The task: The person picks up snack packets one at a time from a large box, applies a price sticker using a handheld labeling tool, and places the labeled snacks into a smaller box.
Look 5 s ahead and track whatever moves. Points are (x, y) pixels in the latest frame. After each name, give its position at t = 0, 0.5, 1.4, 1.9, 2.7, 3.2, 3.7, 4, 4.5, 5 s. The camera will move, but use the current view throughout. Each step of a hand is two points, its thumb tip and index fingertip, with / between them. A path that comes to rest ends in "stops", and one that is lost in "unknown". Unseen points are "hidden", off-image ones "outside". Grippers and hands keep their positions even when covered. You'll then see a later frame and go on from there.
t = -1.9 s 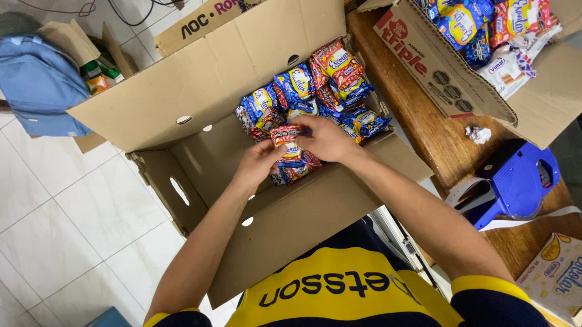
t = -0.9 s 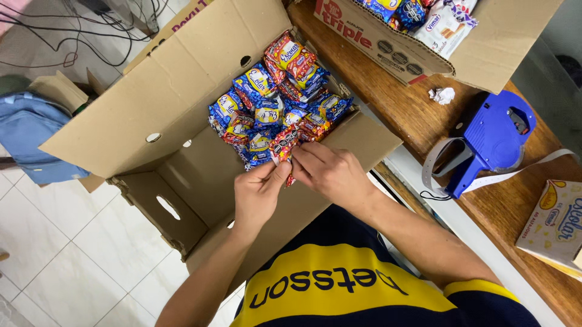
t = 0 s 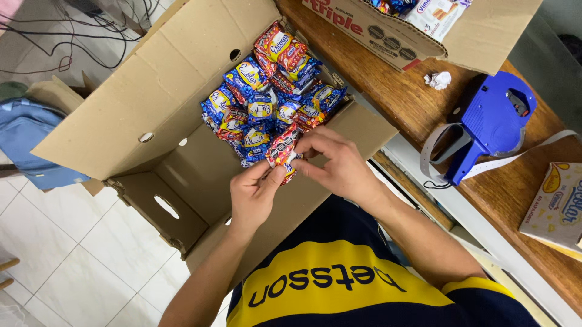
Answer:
red snack packet: (284, 153) (284, 154) (299, 159) (346, 140) (403, 142) (406, 150) (403, 146) (392, 157) (385, 148) (394, 146)
left hand: (280, 171)/(282, 161) (280, 171)/(282, 161) (286, 163)/(291, 151) (349, 151)/(344, 141) (416, 150)/(402, 144) (410, 153)/(400, 155) (406, 146)/(389, 143) (392, 145)/(386, 147) (380, 143)/(380, 160) (391, 144)/(381, 179)
right hand: (289, 166)/(294, 154) (292, 166)/(296, 155) (319, 158)/(309, 146) (353, 148)/(352, 147) (407, 146)/(403, 145) (409, 149)/(405, 148) (407, 144)/(403, 144) (404, 144)/(405, 131) (393, 159)/(401, 147) (398, 148)/(401, 154)

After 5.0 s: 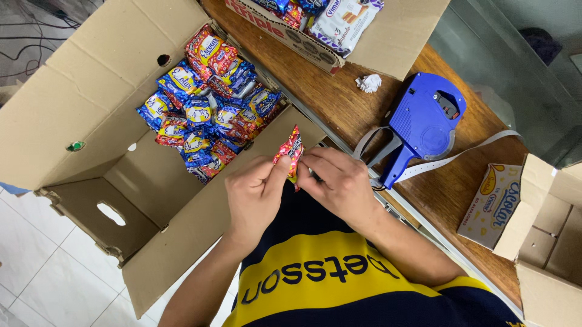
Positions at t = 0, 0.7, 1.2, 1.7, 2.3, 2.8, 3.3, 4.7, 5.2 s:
red snack packet: (290, 156) (292, 150) (290, 156) (284, 158) (274, 159) (280, 159) (268, 168) (303, 200) (343, 207)
blue price labeling gun: (425, 121) (425, 121) (425, 121) (425, 121) (425, 121) (425, 121) (425, 121) (441, 181) (420, 250)
left hand: (286, 155)/(277, 190) (288, 148)/(287, 180) (280, 160)/(286, 179) (272, 160)/(279, 181) (257, 161)/(264, 173) (266, 160)/(271, 173) (252, 166)/(259, 175) (294, 194)/(293, 182) (344, 203)/(335, 187)
right hand: (296, 158)/(299, 164) (298, 158)/(299, 162) (307, 158)/(310, 164) (294, 169)/(301, 167) (355, 127)/(357, 133) (372, 90)/(374, 91) (373, 96)/(372, 91) (394, 220)/(404, 212) (388, 288)/(392, 265)

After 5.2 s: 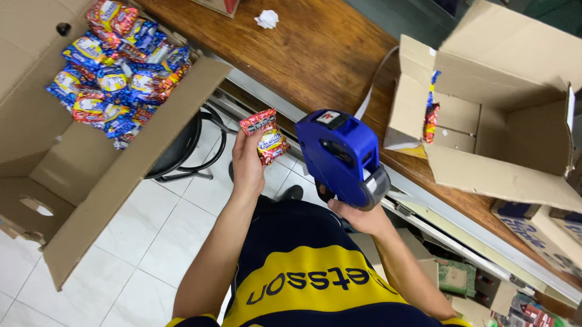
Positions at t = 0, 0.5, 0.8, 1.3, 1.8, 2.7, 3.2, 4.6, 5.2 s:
red snack packet: (266, 137) (294, 138) (302, 138) (291, 132) (266, 99) (279, 103) (425, 144) (446, 126) (446, 126)
blue price labeling gun: (341, 156) (347, 179) (353, 185) (332, 172) (339, 107) (333, 37) (333, 42) stops
left hand: (262, 128)/(256, 121) (300, 130)/(293, 122) (305, 130)/(300, 122) (282, 123)/(285, 119) (271, 91)/(262, 82) (283, 98)/(279, 85) (438, 147)/(433, 76) (516, 166)/(481, 133) (321, 152)/(311, 137)
right hand: (324, 205)/(323, 182) (336, 224)/(337, 204) (335, 216)/(341, 199) (331, 209)/(339, 180) (324, 141)/(333, 130) (320, 77)/(325, 88) (444, 161)/(433, 148) (466, 122)/(468, 124) (432, 197)/(408, 176)

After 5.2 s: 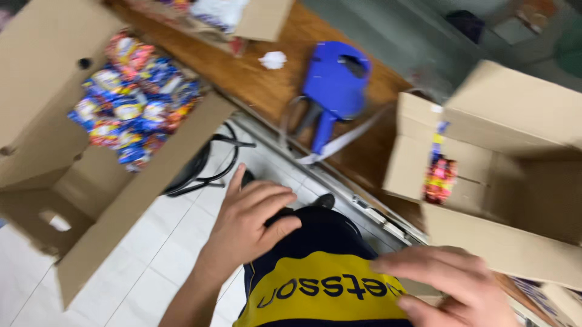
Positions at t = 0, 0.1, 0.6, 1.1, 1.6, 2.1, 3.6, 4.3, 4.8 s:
blue snack packet: hidden hidden hidden hidden (105, 119) (87, 129) (61, 135) (57, 133) (72, 132)
left hand: (301, 221)/(294, 202) (247, 204)/(242, 189) (147, 130)/(141, 124) (155, 126)/(148, 120) (112, 119)/(124, 117) (110, 144)/(115, 139) (99, 155)/(94, 147) (101, 159)/(95, 150) (103, 158)/(98, 152)
right hand: (397, 302)/(379, 268) (317, 265)/(304, 238) (157, 119)/(163, 115) (166, 106)/(156, 96) (95, 99)/(85, 92) (87, 135)/(79, 123) (60, 134)/(63, 137) (53, 138)/(51, 140) (89, 140)/(93, 143)

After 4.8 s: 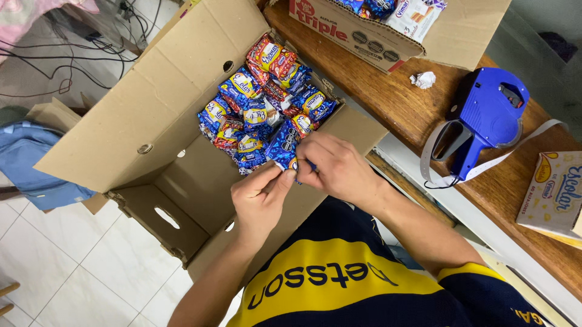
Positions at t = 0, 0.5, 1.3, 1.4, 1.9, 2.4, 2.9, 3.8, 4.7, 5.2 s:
blue snack packet: (285, 149) (284, 151) (292, 156) (292, 157) (302, 154) (300, 150) (301, 151) (317, 162) (411, 167) (452, 164)
blue price labeling gun: (489, 113) (489, 113) (489, 113) (489, 113) (489, 113) (489, 113) (489, 113) (489, 113) (536, 167) (533, 229)
left hand: (288, 174)/(286, 167) (283, 177)/(280, 169) (281, 171)/(280, 164) (279, 170)/(279, 162) (288, 168)/(289, 159) (286, 161)/(285, 152) (288, 165)/(290, 150) (314, 176)/(305, 158) (409, 178)/(397, 167) (454, 173)/(441, 161)
right hand: (298, 158)/(303, 161) (304, 149)/(299, 153) (337, 136)/(337, 134) (366, 121)/(366, 124) (425, 80)/(431, 88) (426, 89)/(424, 84) (325, 168)/(327, 159) (452, 147)/(456, 162) (508, 223)/(499, 204) (480, 269)/(487, 239)

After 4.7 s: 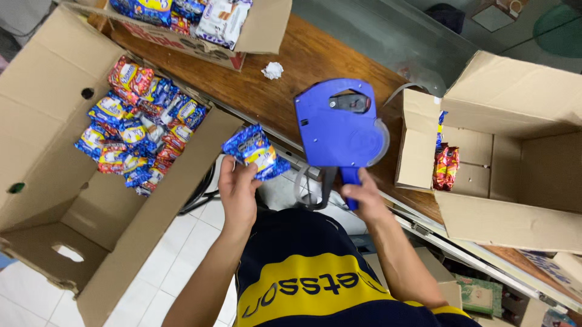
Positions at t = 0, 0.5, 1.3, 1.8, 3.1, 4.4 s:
blue snack packet: (256, 153) (278, 142) (278, 143) (257, 150) (257, 151) (459, 131)
blue price labeling gun: (340, 129) (358, 187) (331, 183) (340, 171) (335, 81) (335, 81)
left hand: (253, 164)/(244, 156) (281, 150)/(271, 142) (278, 153)/(278, 142) (245, 150)/(244, 138) (255, 154)/(260, 142) (508, 210)/(451, 183)
right hand: (330, 186)/(334, 170) (329, 236)/(330, 206) (327, 214)/(330, 204) (331, 213)/(339, 193) (319, 130)/(323, 132) (460, 126)/(467, 118)

